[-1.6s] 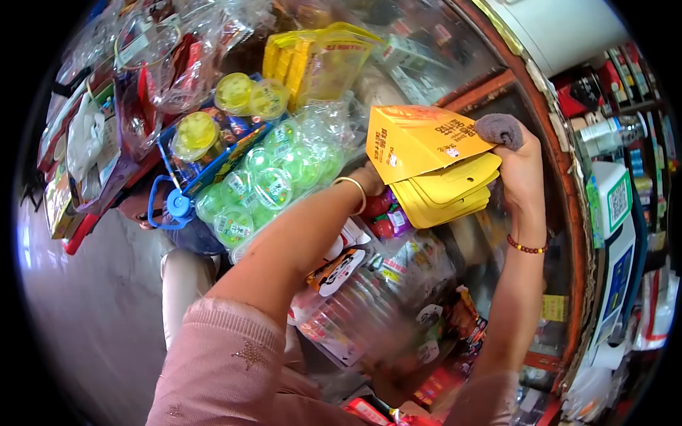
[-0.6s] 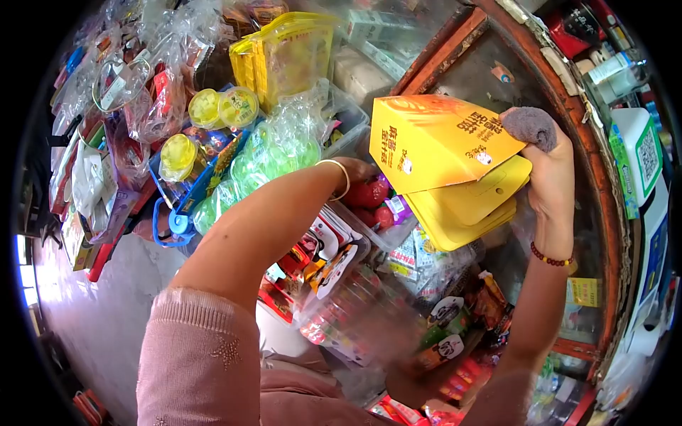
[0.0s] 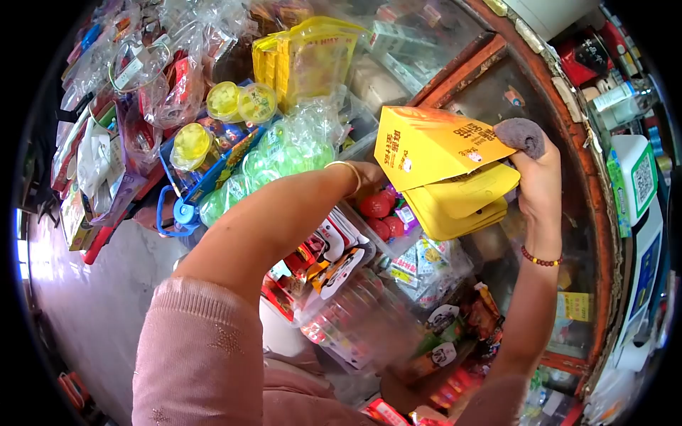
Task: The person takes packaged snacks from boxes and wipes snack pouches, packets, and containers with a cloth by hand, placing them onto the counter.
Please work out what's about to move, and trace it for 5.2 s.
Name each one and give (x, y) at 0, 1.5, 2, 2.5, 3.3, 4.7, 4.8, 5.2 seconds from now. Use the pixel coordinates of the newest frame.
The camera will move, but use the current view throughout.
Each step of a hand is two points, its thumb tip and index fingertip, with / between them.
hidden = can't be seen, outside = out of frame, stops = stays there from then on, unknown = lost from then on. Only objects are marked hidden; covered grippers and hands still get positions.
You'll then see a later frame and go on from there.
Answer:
yellow display box of snack packets: (448, 168) (398, 175) (405, 178) (399, 179) (375, 189) (373, 175) (373, 174) (369, 164)
gray cloth: (521, 135) (418, 104) (423, 104) (421, 106) (384, 123) (414, 285) (409, 280) (403, 271)
left hand: (385, 178)/(386, 175) (414, 208)/(418, 193) (417, 215)/(424, 199) (418, 205)/(421, 190) (424, 208)/(433, 193) (361, 161)/(363, 142) (371, 153)/(366, 140) (373, 139)/(373, 139)
right hand: (506, 145)/(502, 126) (419, 121)/(415, 120) (423, 121)/(417, 119) (427, 113)/(409, 110) (392, 129)/(378, 117) (405, 249)/(406, 241) (407, 240)/(409, 234) (402, 236)/(405, 226)

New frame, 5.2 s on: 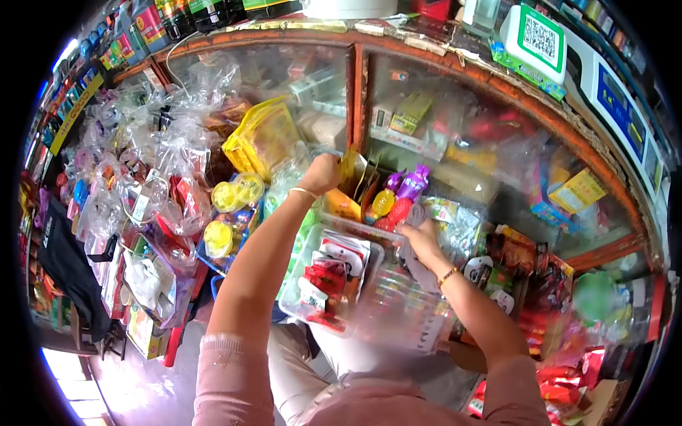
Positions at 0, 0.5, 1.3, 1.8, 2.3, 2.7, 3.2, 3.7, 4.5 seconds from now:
gray cloth: (416, 250) (478, 293) (509, 305) (530, 333) (479, 315) (526, 324) (464, 339) (425, 368) (387, 288)
orange panda snack pouch: hidden hidden (491, 320) (490, 317) (459, 338) (447, 343) (431, 350) (414, 356) (401, 317)
left hand: (338, 168)/(340, 168) (344, 185)/(350, 177) (454, 349)/(460, 340) (491, 317)/(484, 313) (473, 301)/(488, 295) (513, 314)/(518, 288) (437, 342)/(462, 325) (408, 359)/(428, 355) (376, 300)/(381, 313)
right hand: (399, 224)/(398, 216) (488, 275)/(486, 260) (505, 310)/(518, 292) (526, 324)/(531, 308) (479, 321)/(492, 300) (551, 324)/(557, 309) (432, 370)/(445, 339) (439, 341)/(435, 320) (409, 302)/(402, 284)

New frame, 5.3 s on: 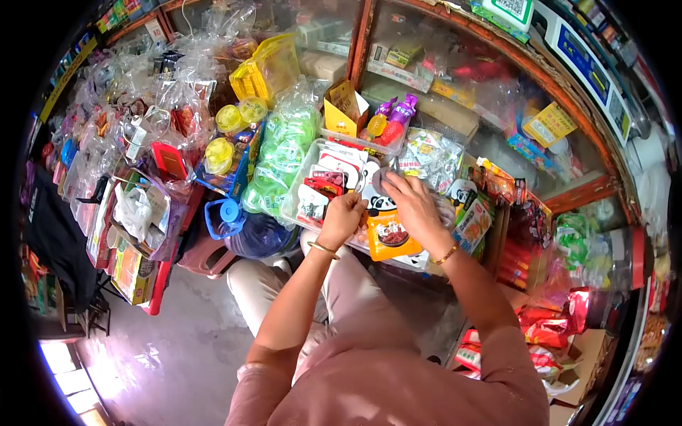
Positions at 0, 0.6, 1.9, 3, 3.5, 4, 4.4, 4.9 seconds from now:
gray cloth: (379, 187) (393, 183) (455, 230) (411, 174) (381, 188) (374, 211) (379, 200) (388, 185)
orange panda snack pouch: (390, 226) (387, 225) hidden (394, 215) (385, 224) (404, 210) (394, 221) (385, 225)
left hand: (365, 202)/(362, 215) (363, 200)/(362, 214) (390, 197)/(396, 188) (373, 233)/(367, 235) stops
right hand: (400, 202)/(386, 184) (406, 205)/(396, 186) (472, 221)/(472, 202) (419, 197)/(409, 178) (397, 209)/(386, 190) (396, 229)/(390, 209) (392, 227)/(384, 205) (400, 212)/(394, 190)

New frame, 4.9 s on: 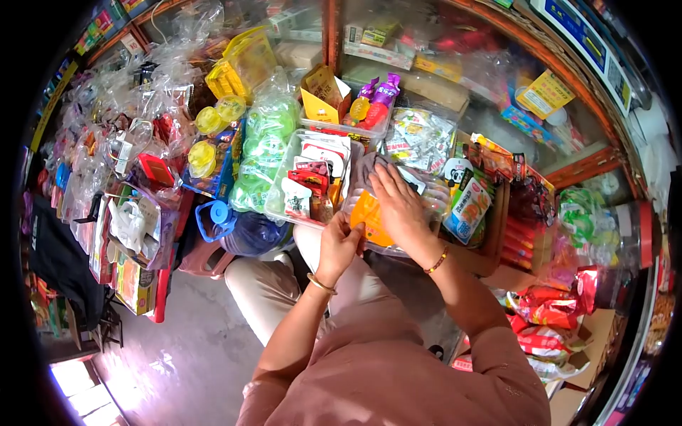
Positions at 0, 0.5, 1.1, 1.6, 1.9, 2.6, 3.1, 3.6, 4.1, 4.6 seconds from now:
gray cloth: (372, 170) (373, 193) (435, 224) (360, 257) (377, 266) (377, 263) (392, 254) (400, 247) (371, 131) (367, 153)
orange panda snack pouch: (373, 213) (383, 211) (404, 217) (312, 189) (334, 182) (342, 183) (335, 195) (375, 184) (353, 182) (336, 190)
left hand: (361, 224)/(355, 226) (360, 225)/(356, 226) (370, 242)/(380, 212) (306, 166)/(316, 163) (331, 159)/(336, 148) (344, 156)/(353, 169) (336, 173)/(339, 187) (352, 181)/(356, 163) (318, 188)/(320, 174) (342, 210)/(339, 180)
right hand: (387, 199)/(379, 176) (397, 219)/(382, 199) (441, 217)/(438, 181) (356, 252)/(357, 215) (377, 255)/(377, 233) (380, 252)/(379, 236) (356, 222)/(370, 205) (390, 204)/(395, 197) (385, 159)/(362, 162) (369, 158)/(356, 144)

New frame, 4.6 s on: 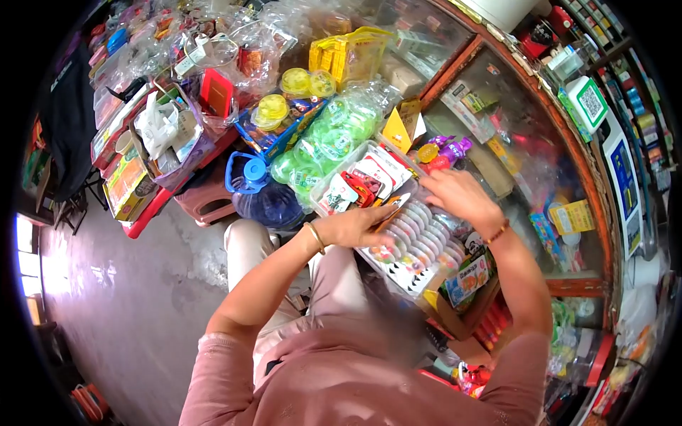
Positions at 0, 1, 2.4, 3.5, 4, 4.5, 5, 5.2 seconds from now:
gray cloth: (432, 197) (494, 281) (422, 205) (428, 206) (440, 220) (431, 234) (402, 243) (427, 249)
white and blue snack packet: (468, 280) (470, 280) (406, 245) (407, 248) (413, 242) (411, 234) (418, 226) (412, 230)
left hand: (388, 232)/(394, 205) (434, 263)/(443, 248) (397, 250)/(394, 265) (398, 252)/(396, 262) (400, 252)/(396, 261) (393, 242)/(408, 249) (386, 231)/(407, 248) (393, 247)/(403, 253)
right hand: (430, 202)/(427, 185) (476, 283)/(492, 273) (415, 229)/(411, 211) (425, 237)/(422, 215) (431, 252)/(429, 228) (415, 265)/(419, 243) (401, 279)/(397, 258) (426, 279)/(424, 257)

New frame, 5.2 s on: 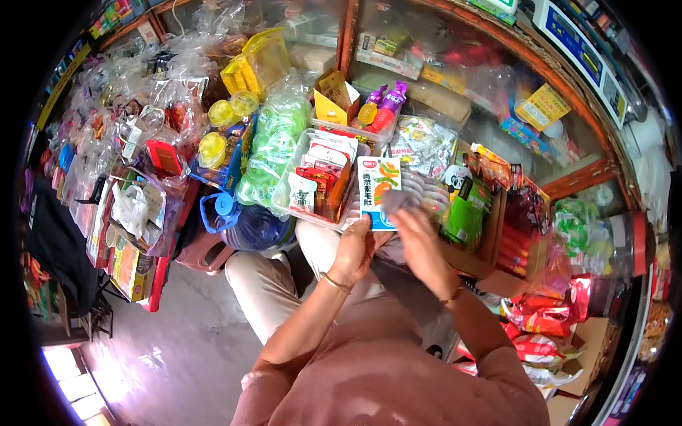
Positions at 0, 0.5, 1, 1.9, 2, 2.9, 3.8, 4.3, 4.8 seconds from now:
gray cloth: (397, 203) (383, 199) (355, 204) (374, 165) (395, 163) (319, 231) (301, 204) (336, 212) (319, 225)
white and blue snack packet: (378, 192) (381, 218) (388, 194) (387, 228) (378, 229) hidden (340, 263) (274, 213) (284, 205)
left hand: (364, 216)/(378, 217) (366, 227)/(377, 224) (368, 230)/(375, 233) (364, 244)/(369, 242) (351, 255)/(358, 247) (316, 222)/(333, 205) (298, 232)/(321, 218) (240, 219)/(270, 189) (249, 219)/(283, 192)
right hand: (410, 232)/(397, 212) (393, 198)/(391, 174) (367, 217)/(361, 201) (388, 178)/(388, 162) (408, 165)/(404, 156) (347, 252)/(346, 212) (315, 205)/(321, 191) (343, 228)/(339, 205) (338, 248)/(331, 224)

